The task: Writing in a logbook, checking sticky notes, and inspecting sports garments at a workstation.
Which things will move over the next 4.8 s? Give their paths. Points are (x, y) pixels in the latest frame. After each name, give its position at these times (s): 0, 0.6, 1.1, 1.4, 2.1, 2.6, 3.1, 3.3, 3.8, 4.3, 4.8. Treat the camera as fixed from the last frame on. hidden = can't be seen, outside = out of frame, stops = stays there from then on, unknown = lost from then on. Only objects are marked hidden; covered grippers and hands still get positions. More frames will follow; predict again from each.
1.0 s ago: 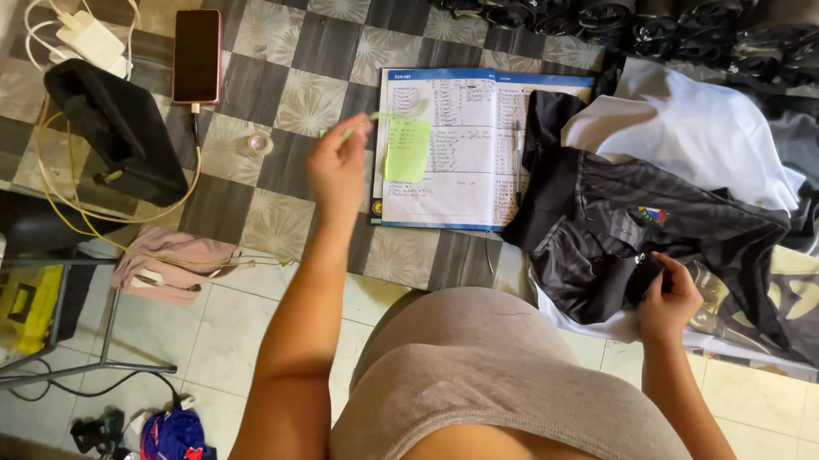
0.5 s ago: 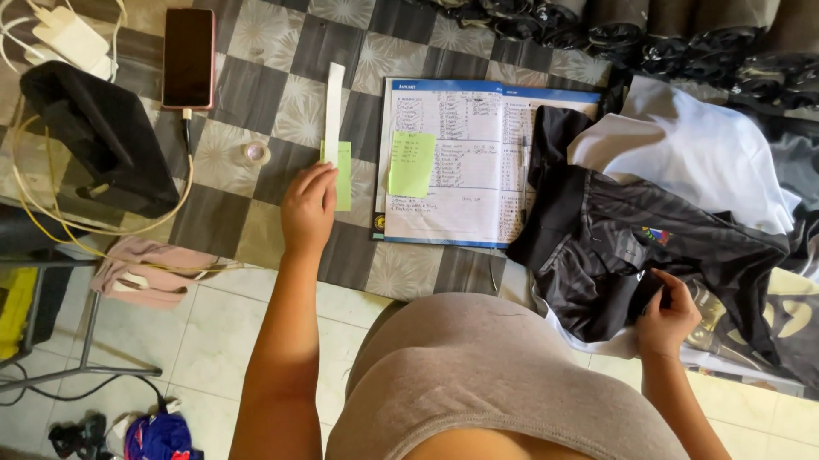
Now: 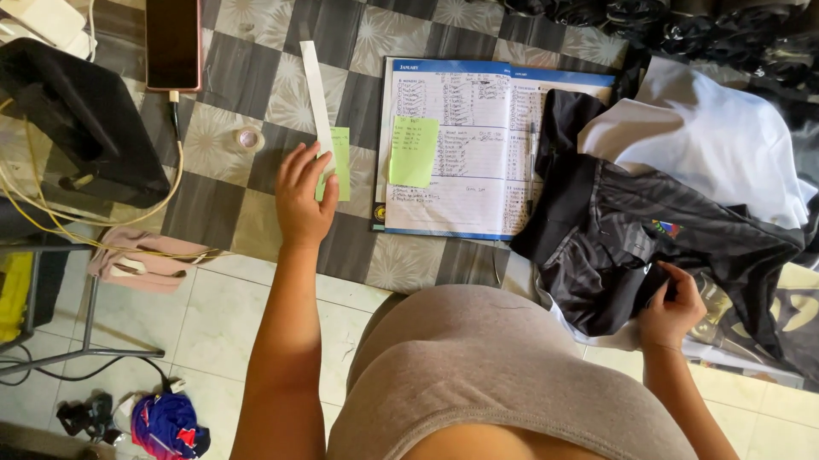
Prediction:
green sticky note with handwritten list: (413, 152) (413, 152) (413, 152) (413, 152) (413, 152) (413, 152) (413, 152) (413, 152) (415, 144) (390, 132) (388, 130)

